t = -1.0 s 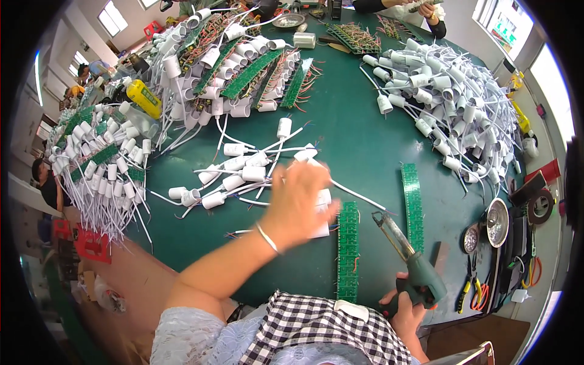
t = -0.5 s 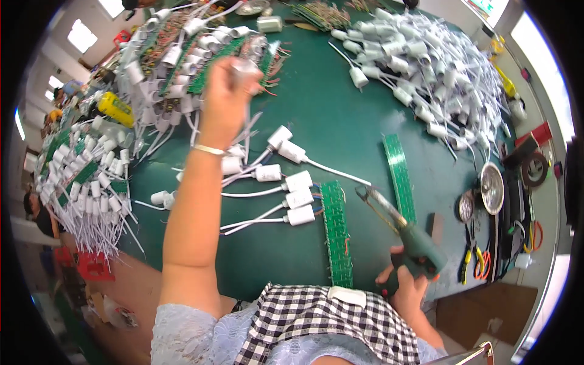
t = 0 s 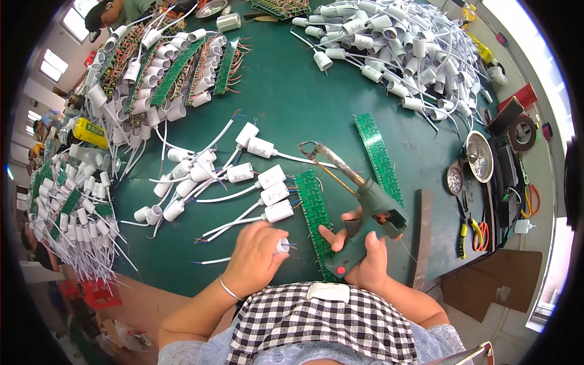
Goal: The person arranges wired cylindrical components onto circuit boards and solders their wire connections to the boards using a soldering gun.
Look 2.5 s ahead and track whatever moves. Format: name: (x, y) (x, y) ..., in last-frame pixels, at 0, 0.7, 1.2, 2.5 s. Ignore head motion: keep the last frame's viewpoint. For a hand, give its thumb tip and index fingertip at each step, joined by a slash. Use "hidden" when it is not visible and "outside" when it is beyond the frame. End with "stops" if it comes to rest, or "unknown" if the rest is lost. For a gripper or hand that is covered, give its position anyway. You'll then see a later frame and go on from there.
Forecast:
green soldering gun: (376, 206) (448, 238) (440, 252) (387, 263)
white wired lamp socket: (281, 245) (295, 216) hidden hidden
left hand: (285, 255)/(284, 238) (298, 224)/(300, 202) (301, 218)/(300, 210) (297, 217)/(297, 216)
right hand: (375, 231)/(360, 208) (435, 253)/(432, 226) (428, 273)/(425, 246) (371, 287)/(369, 271)

